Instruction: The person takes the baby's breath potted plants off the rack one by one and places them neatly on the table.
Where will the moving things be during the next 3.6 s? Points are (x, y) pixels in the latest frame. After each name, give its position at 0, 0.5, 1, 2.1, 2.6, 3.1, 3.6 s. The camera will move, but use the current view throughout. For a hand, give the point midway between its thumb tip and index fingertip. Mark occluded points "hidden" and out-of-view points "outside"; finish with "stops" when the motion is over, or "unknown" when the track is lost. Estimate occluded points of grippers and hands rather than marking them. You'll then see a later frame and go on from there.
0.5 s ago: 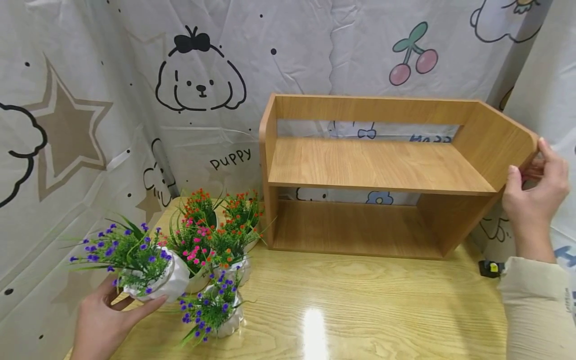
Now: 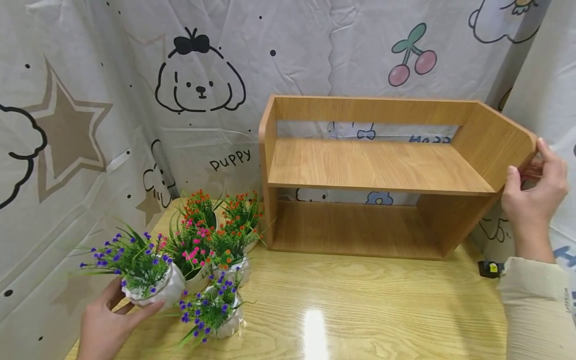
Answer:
purple flower plant in white pot: (148, 274) (145, 280) (145, 293) (170, 299) stops
left hand: (153, 280) (150, 287) (147, 300) (167, 305) stops

